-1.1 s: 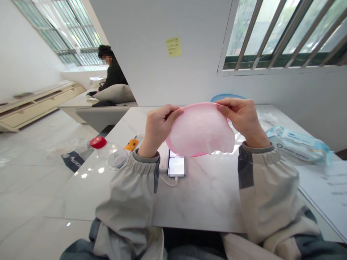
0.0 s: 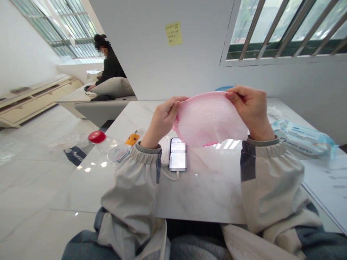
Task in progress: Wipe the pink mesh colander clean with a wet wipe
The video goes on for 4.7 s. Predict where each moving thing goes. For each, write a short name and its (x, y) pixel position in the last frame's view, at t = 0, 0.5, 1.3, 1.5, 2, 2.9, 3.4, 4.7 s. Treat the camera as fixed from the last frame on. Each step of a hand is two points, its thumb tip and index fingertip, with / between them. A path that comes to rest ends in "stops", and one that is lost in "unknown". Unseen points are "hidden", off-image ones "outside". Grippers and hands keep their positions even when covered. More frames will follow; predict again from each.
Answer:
pink mesh colander: (208, 118) (205, 117) (206, 116) (209, 116) (211, 114) (211, 112) (208, 107) (186, 98)
white wet wipe: (210, 121) (207, 121) (207, 119) (209, 118) (211, 117) (213, 115) (209, 112) (175, 115)
left hand: (182, 102)/(189, 101) (183, 103)/(183, 105) (179, 101)/(183, 100) (180, 102)/(184, 100) (177, 105)/(186, 94) (172, 102)/(184, 84) (169, 90)/(176, 83) (156, 101)/(156, 85)
right hand: (227, 94)/(222, 97) (227, 92)/(220, 97) (229, 92)/(221, 93) (232, 90)/(227, 99) (237, 87)/(231, 93) (243, 85)/(234, 85) (239, 85)/(231, 85) (183, 119)/(178, 107)

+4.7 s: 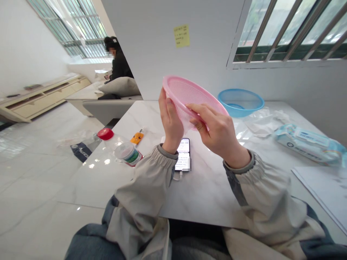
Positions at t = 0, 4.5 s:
pink mesh colander: (194, 100) (199, 135)
right hand: (191, 120)/(186, 109) (206, 181)/(187, 157)

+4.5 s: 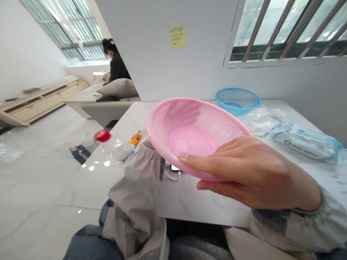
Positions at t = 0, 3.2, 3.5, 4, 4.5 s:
pink mesh colander: (195, 137) (211, 78) (201, 71) (216, 61) (223, 84)
white wet wipe: hidden hidden (188, 129) (193, 112) (207, 89)
right hand: (203, 187)/(182, 162) (217, 111)/(239, 65) (211, 114)/(221, 73) (215, 109)/(235, 69) (231, 94)/(228, 71)

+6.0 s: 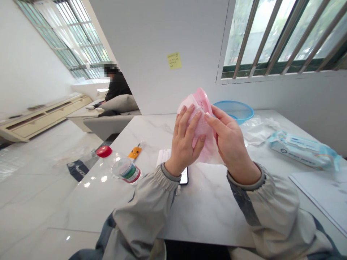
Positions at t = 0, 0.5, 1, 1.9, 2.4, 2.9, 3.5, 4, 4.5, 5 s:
pink mesh colander: (200, 120) (199, 126) (196, 119) (193, 119) (190, 123) (192, 128) (197, 138) (188, 136) (185, 136) (183, 137)
white wet wipe: (200, 131) (204, 142) (203, 142) (198, 145) (196, 150) (194, 152) (203, 159) (197, 161) stops
left hand: (205, 137)/(202, 113) (206, 143)/(203, 114) (190, 137)/(188, 102) (203, 149)/(207, 110) (202, 150)/(200, 103) (181, 131)/(171, 95) (180, 125)/(185, 106) (181, 127)/(177, 128) (176, 127)/(175, 129) (177, 137)/(184, 133)
right hand: (205, 114)/(201, 103) (202, 129)/(197, 102) (206, 143)/(199, 98) (199, 163)/(196, 98) (200, 168)/(194, 103) (203, 170)/(190, 104) (203, 151)/(189, 105) (199, 155)/(186, 112) (199, 162)/(185, 113) (201, 162)/(184, 115)

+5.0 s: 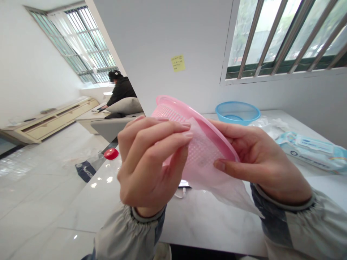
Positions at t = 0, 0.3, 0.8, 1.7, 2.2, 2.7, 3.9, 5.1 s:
pink mesh colander: (195, 141) (201, 139) (211, 136) (207, 132) (206, 132) (206, 131) (208, 140) (210, 140)
white wet wipe: (209, 166) (220, 170) (230, 171) (223, 166) (222, 166) (223, 166) (222, 169) (224, 171)
left hand: (189, 141)/(198, 138) (213, 152)/(220, 133) (223, 155)/(219, 117) (220, 160)/(215, 117) (221, 163)/(214, 123) (221, 164)/(216, 124) (187, 135)/(189, 123) (183, 132)/(191, 121)
right hand: (215, 168)/(195, 118) (219, 159)/(201, 115) (233, 148)/(209, 105) (234, 163)/(207, 107) (230, 166)/(211, 104) (232, 165)/(211, 103) (231, 162)/(208, 110) (231, 163)/(208, 109)

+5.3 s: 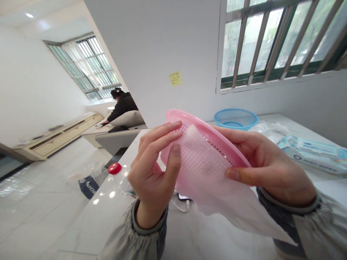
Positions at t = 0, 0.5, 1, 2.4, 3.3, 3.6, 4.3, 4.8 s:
pink mesh colander: (204, 154) (205, 155) (204, 155) (203, 150) (201, 149) (202, 146) (208, 148) (209, 148)
white wet wipe: (218, 183) (218, 183) (216, 181) (217, 179) (213, 178) (214, 175) (218, 172) (219, 172)
left hand: (179, 147)/(186, 135) (178, 147)/(186, 136) (177, 147)/(184, 137) (188, 155)/(196, 144) (187, 157)/(196, 136) (213, 165)/(199, 132) (230, 181)/(203, 129) (230, 182)/(203, 126)
right hand: (224, 175)/(202, 124) (227, 177)/(203, 125) (228, 177)/(203, 125) (227, 174)/(201, 124) (222, 179)/(198, 124) (224, 176)/(199, 121) (229, 166)/(208, 117) (229, 165)/(206, 116)

